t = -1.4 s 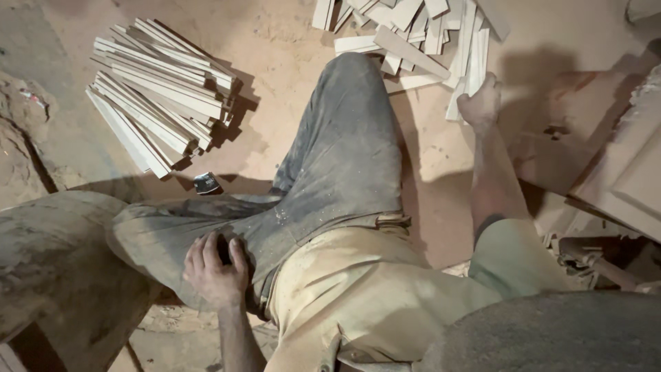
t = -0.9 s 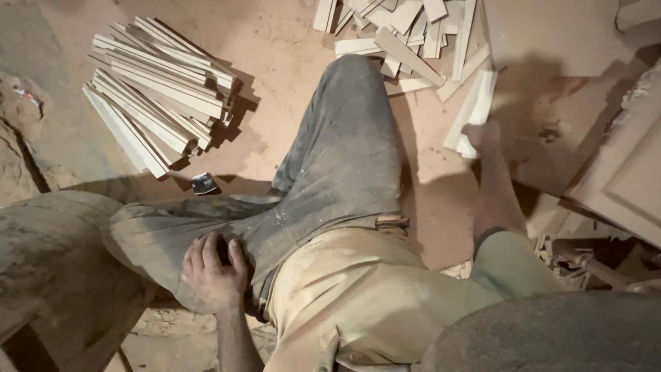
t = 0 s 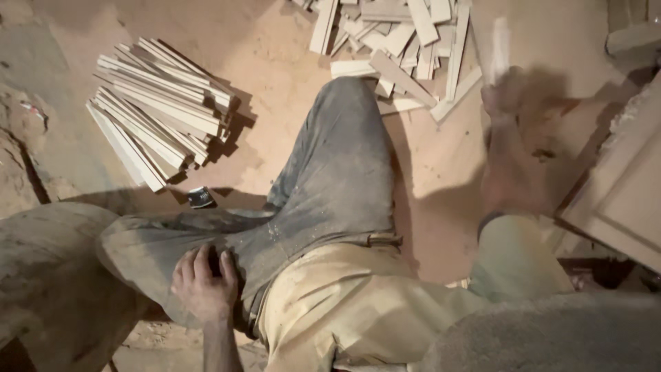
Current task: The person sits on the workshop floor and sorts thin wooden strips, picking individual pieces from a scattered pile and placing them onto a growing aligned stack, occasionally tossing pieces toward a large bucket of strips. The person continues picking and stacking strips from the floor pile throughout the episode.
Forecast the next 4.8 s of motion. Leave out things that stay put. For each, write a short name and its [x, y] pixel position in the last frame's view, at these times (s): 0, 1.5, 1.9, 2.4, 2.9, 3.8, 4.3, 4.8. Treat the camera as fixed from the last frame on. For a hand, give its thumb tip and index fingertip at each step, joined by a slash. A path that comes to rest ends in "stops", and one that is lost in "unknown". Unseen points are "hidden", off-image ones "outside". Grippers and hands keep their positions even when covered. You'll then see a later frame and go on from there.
bundle of thin wooden strips: [500, 64] [322, 87] [168, 80] [171, 106] stops
bundle of thin wooden strips: hidden hidden hidden hidden [466, 62] [479, 102] [475, 122] [431, 141]
left hand: [223, 251]/[206, 246] [227, 237]/[206, 231] [232, 238]/[211, 233] [222, 251]/[204, 248] [213, 256]/[197, 252] [208, 256]/[191, 253] [211, 254]/[194, 251] [213, 254]/[197, 250]
right hand: [485, 74]/[508, 65] [323, 101]/[335, 59] [191, 107]/[190, 64] [424, 88]/[436, 81] [462, 81]/[473, 74] [465, 104]/[486, 100] [457, 125]/[467, 123] [437, 166]/[440, 154]

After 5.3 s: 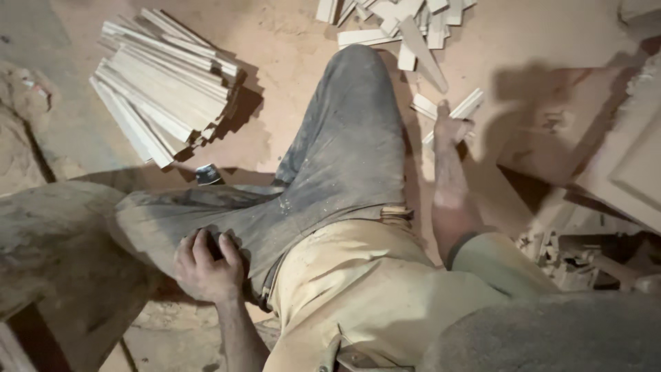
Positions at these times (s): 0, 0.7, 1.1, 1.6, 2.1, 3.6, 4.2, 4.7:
bundle of thin wooden strips: [458, 115] [437, 54] [492, 78] [474, 117] outside [268, 30] [175, 83] [175, 75]
left hand: [221, 236]/[204, 232] [225, 234]/[207, 228] [222, 234]/[205, 229] [223, 236]/[206, 230] [222, 236]/[205, 231] [229, 217]/[210, 213] [241, 216]/[221, 210] [236, 221]/[218, 218]
right hand: [441, 96]/[471, 110] [433, 71]/[449, 59] [480, 85]/[501, 77] [468, 99]/[480, 96] outside [278, 66]/[279, 33] [166, 118]/[174, 64] [227, 94]/[233, 61]

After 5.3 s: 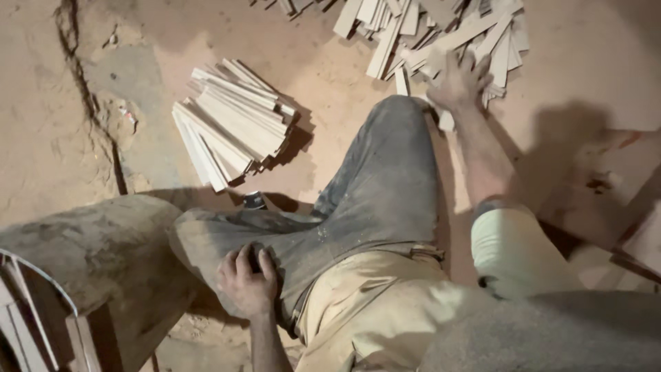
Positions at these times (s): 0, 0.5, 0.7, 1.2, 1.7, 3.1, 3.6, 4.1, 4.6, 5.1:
bundle of thin wooden strips: hidden [492, 143] [495, 141] [522, 113] [509, 117] [504, 127] [510, 149] [467, 156] [465, 158] [470, 140]
right hand: [424, 86]/[447, 51] [498, 145]/[500, 135] [486, 129]/[490, 136] [505, 114]/[508, 110] [500, 129]/[506, 119] [484, 137]/[499, 135] [489, 158]/[505, 152] [450, 147]/[457, 147] [457, 155]/[463, 147] [450, 147]/[473, 145]

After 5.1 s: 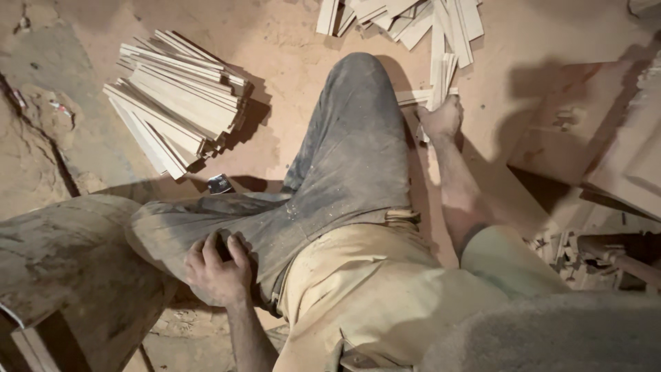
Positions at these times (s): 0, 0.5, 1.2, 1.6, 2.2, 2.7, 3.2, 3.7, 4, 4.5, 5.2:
bundle of thin wooden strips: [438, 95] [435, 88] [443, 122] [457, 125] [265, 47] [181, 72] [183, 80] stops
bundle of thin wooden strips: hidden hidden hidden hidden hidden hidden hidden [448, 30] [441, 50] [432, 91] [431, 100]
left hand: [231, 236]/[215, 234] [233, 236]/[217, 233] [248, 227]/[228, 223] [253, 222]/[233, 217] [253, 215]/[232, 212] [255, 213]/[235, 210] [254, 219]/[233, 215] [241, 235]/[225, 229] [233, 240]/[217, 236] [226, 238]/[211, 235] [235, 231]/[219, 230]
right hand: [420, 106]/[443, 101] [401, 91]/[447, 86] [438, 120]/[467, 105] [437, 136]/[459, 122] [297, 68]/[294, 18] [215, 88]/[220, 62] [232, 94]/[239, 69] [423, 21]/[454, 2] outside [423, 92]/[452, 70] [423, 27]/[420, 24]

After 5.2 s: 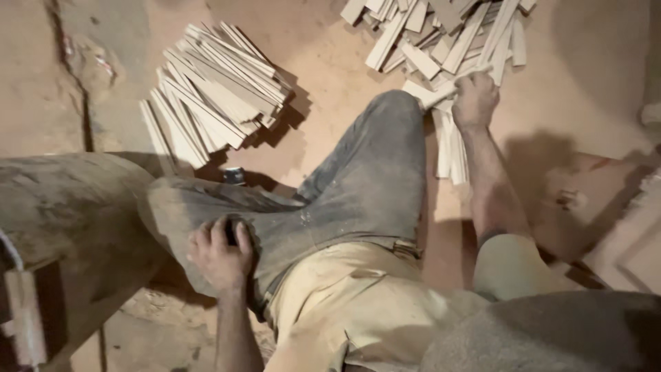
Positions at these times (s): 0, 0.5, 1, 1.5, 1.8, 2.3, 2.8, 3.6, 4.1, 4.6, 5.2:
bundle of thin wooden strips: [454, 145] [454, 145] [457, 155] [464, 149] [468, 145] [461, 112] [471, 122] [477, 134] [501, 124] [459, 132] [447, 141]
right hand: [457, 84]/[455, 81] [482, 152]/[484, 151] [446, 126]/[484, 106] [449, 175]/[462, 166] [471, 176]/[483, 164] [441, 123]/[464, 126] [452, 133]/[473, 129] [475, 149]/[496, 130] [490, 137]/[522, 133] [444, 152]/[461, 143] [440, 159]/[458, 150]

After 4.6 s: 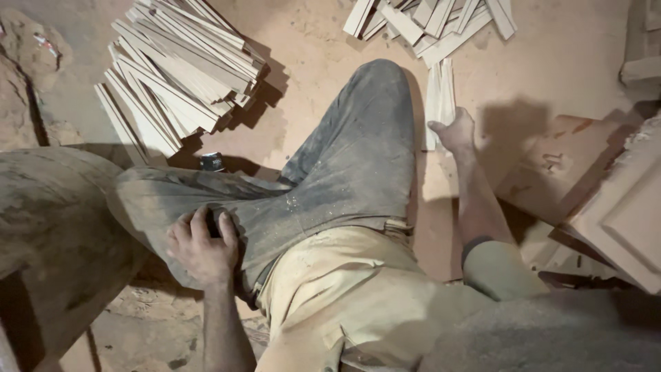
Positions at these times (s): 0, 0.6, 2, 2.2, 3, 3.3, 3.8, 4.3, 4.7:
bundle of thin wooden strips: [444, 101] [432, 111] [188, 70] [169, 71] [173, 85] stops
narrow wooden strip: [120, 122] [120, 122] [120, 122] [120, 122] [120, 122] [120, 122] [120, 122] [65, 123] [94, 129]
left hand: [223, 215]/[205, 209] [225, 213]/[205, 206] [238, 201]/[216, 193] [240, 200]/[218, 191] [231, 214]/[214, 206] [223, 217]/[207, 211] [217, 215]/[201, 209] [113, 114]/[93, 115] [141, 118]/[84, 143]
right hand: [428, 124]/[446, 113] [425, 131]/[442, 120] [207, 109]/[210, 66] [162, 109]/[171, 69] outside outside [383, 5]/outside [316, 7]/[325, 5] [232, 4]/[246, 24]

